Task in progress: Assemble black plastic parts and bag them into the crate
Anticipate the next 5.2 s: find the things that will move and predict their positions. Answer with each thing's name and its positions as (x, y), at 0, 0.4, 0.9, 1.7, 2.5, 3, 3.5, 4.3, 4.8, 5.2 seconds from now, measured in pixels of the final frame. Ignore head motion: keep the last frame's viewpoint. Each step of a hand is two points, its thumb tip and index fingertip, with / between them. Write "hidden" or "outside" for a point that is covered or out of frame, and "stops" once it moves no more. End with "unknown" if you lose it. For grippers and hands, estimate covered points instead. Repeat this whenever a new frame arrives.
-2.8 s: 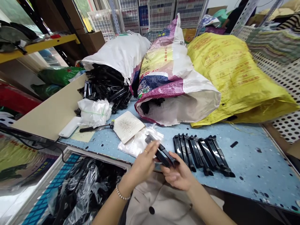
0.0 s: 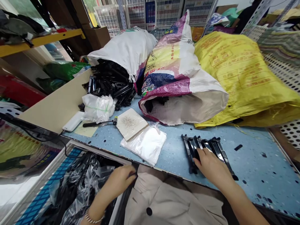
bunch of black plastic parts: (191, 154) (183, 151) (162, 134) (163, 157) (146, 159) (146, 175) (111, 185) hidden hidden hidden
bunch of black plastic parts: (206, 145) (206, 145) (206, 145) (206, 145) (206, 145) (206, 145) (206, 156) (178, 140) (164, 132) (163, 150)
clear plastic bag: hidden hidden (145, 140) (153, 145) (143, 147) (151, 163) (110, 181) hidden hidden hidden
clear plastic bag: hidden hidden hidden hidden hidden hidden hidden hidden (146, 136) (154, 143)
left hand: (133, 176)/(137, 174) (154, 145)/(153, 147) (144, 143)/(150, 142) (150, 163)/(161, 146) (148, 170)/(149, 165) (144, 177)/(146, 176) (114, 197)/(116, 196) (152, 141)/(151, 145) (140, 140)/(147, 134) (149, 155)/(160, 140)
right hand: (197, 159)/(198, 156) (185, 155)/(182, 150) (163, 139)/(163, 140) (162, 156)/(159, 158) (156, 160)/(156, 151) (149, 182)/(142, 183) (209, 154)/(209, 151) (179, 144)/(175, 143) (166, 139)/(164, 140) (163, 153)/(158, 155)

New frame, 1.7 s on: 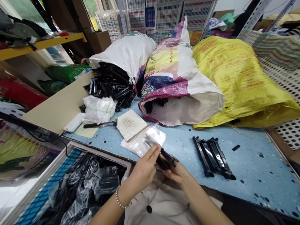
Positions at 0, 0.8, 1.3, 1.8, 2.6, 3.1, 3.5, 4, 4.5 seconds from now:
bunch of black plastic parts: (162, 156) (145, 157) (144, 172) (111, 185) hidden hidden hidden hidden hidden
bunch of black plastic parts: (206, 156) (206, 156) (206, 156) (205, 156) (177, 140) (163, 133) (162, 150) (112, 191) hidden
bunch of black plastic parts: (221, 158) (221, 158) (221, 158) (221, 158) (221, 158) (221, 158) (221, 158) (221, 158) (214, 165)
clear plastic bag: (152, 145) (143, 147) (151, 162) (110, 182) hidden hidden hidden hidden hidden
clear plastic bag: hidden hidden hidden hidden hidden (146, 136) (154, 143) (115, 180) hidden
left hand: (149, 163)/(160, 146) (148, 169)/(149, 164) (144, 176)/(145, 175) (114, 198)/(116, 197) (152, 142)/(151, 146) (140, 141)/(147, 135) (149, 155)/(160, 141) (108, 199)/(124, 192) (154, 152)/(153, 152)
right hand: (162, 156)/(159, 158) (156, 159)/(155, 150) (149, 180)/(141, 180) (207, 154)/(207, 152) (178, 144)/(174, 143) (165, 140)/(164, 141) (162, 153)/(158, 155) (183, 165)/(175, 158) (221, 155)/(208, 151)

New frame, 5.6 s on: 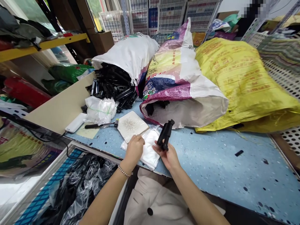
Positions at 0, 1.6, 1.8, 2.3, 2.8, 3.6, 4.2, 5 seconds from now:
bunch of black plastic parts: (165, 135) (110, 171) hidden hidden hidden hidden hidden hidden
black plastic part: hidden hidden hidden hidden (188, 145) (179, 134) (204, 160) (204, 160)
black plastic part: hidden hidden hidden hidden hidden hidden (176, 109) (182, 131)
left hand: (142, 145)/(146, 147) (114, 169)/(113, 167) (125, 174)/(124, 176) (162, 106)/(158, 103) (189, 144)/(188, 143) (178, 132)/(172, 128) (176, 129)/(168, 122) (181, 127)/(180, 124)
right hand: (165, 140)/(163, 142) (167, 164)/(164, 163) (173, 158)/(170, 157) (184, 145)/(180, 146) (195, 133)/(188, 133) (186, 140)/(185, 149) (173, 115)/(174, 117) (182, 149)/(185, 151)

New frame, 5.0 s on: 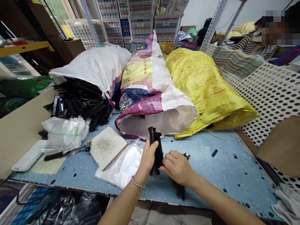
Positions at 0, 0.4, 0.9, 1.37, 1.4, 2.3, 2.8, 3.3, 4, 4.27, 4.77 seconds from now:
black plastic part: (156, 151) (169, 164) (173, 174) (173, 174) (173, 174) hidden hidden hidden hidden hidden hidden
black plastic part: hidden hidden (150, 141) (158, 159) (158, 160) hidden hidden hidden hidden hidden hidden
black plastic part: hidden hidden hidden hidden hidden (151, 147) (142, 151) hidden hidden hidden hidden
black plastic part: hidden hidden hidden hidden hidden hidden hidden (142, 137) (149, 155) (146, 154) (156, 171)
left hand: (157, 142)/(156, 138) (165, 161)/(165, 152) (146, 133)/(150, 132) (162, 154)/(162, 147) (163, 155)/(162, 148) (152, 149)/(145, 138) (145, 145)/(139, 140) (146, 142)/(139, 134) (148, 146)/(149, 139) (148, 150)/(147, 140) (150, 146)/(147, 139)
right hand: (161, 168)/(165, 167) (144, 118)/(144, 118) (159, 150)/(162, 157) (166, 136)/(168, 142) (165, 135)/(167, 143) (154, 157)/(160, 173) (150, 150)/(153, 155) (149, 143)/(149, 140) (155, 180)/(157, 172) (152, 142)/(152, 142) (154, 127)/(154, 132)

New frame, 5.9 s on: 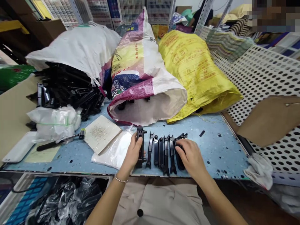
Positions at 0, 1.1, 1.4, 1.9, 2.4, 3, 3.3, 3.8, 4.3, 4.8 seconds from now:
black plastic part: (140, 148) (149, 134) (135, 128) (134, 129) (132, 161) (85, 203) hidden hidden hidden hidden
bunch of black plastic parts: (159, 153) (159, 153) (159, 153) (159, 153) (159, 153) (159, 153) (152, 144) (149, 151) (123, 140) (122, 162)
clear plastic bag: hidden hidden hidden (117, 148) (121, 145) (91, 195) hidden hidden hidden hidden
left hand: (146, 139)/(146, 138) (129, 151)/(123, 155) (128, 152)/(124, 153) (115, 152)/(118, 154) (115, 155)/(122, 137) (69, 216)/(83, 207) unknown
right hand: (173, 150)/(172, 145) (149, 146)/(146, 144) (137, 137)/(134, 139) (132, 137)/(132, 138) (143, 161)/(131, 175) (134, 185)/(128, 174) (157, 147)/(158, 138) (159, 151)/(158, 141) (134, 144)/(134, 144) (136, 162)/(134, 164)

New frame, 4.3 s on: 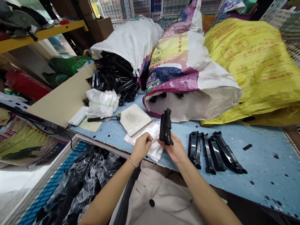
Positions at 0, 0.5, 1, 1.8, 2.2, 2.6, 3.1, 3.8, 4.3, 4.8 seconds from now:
bunch of black plastic parts: (166, 128) (164, 147) (97, 177) hidden hidden hidden hidden hidden hidden hidden
bunch of black plastic parts: (195, 149) (195, 149) (196, 151) (185, 135) (177, 128) (169, 129) (163, 148) (113, 170) hidden hidden
bunch of black plastic parts: (212, 154) (212, 154) (212, 154) (212, 154) (212, 154) (212, 154) (212, 154) (212, 154) (203, 148) (166, 126)
clear plastic bag: (151, 139) (156, 139) (102, 172) hidden hidden hidden hidden hidden hidden hidden
clear plastic bag: hidden hidden hidden hidden hidden (150, 136) (155, 140) (112, 167) hidden hidden
left hand: (150, 142)/(153, 143) (153, 155)/(163, 140) (94, 182)/(100, 180) (160, 145)/(158, 145) (157, 140)/(155, 143) (147, 138)/(151, 139) (154, 153)/(166, 143) (115, 165)/(119, 160) (158, 145)/(155, 147) (155, 143)/(154, 144)
right hand: (168, 135)/(167, 135) (165, 153)/(163, 155) (192, 147)/(179, 140) (187, 142)/(182, 137) (179, 136)/(174, 136) (170, 136)/(168, 137) (167, 154)/(164, 158) (215, 156)/(218, 156) (205, 153)/(201, 147) (168, 135)/(167, 135)

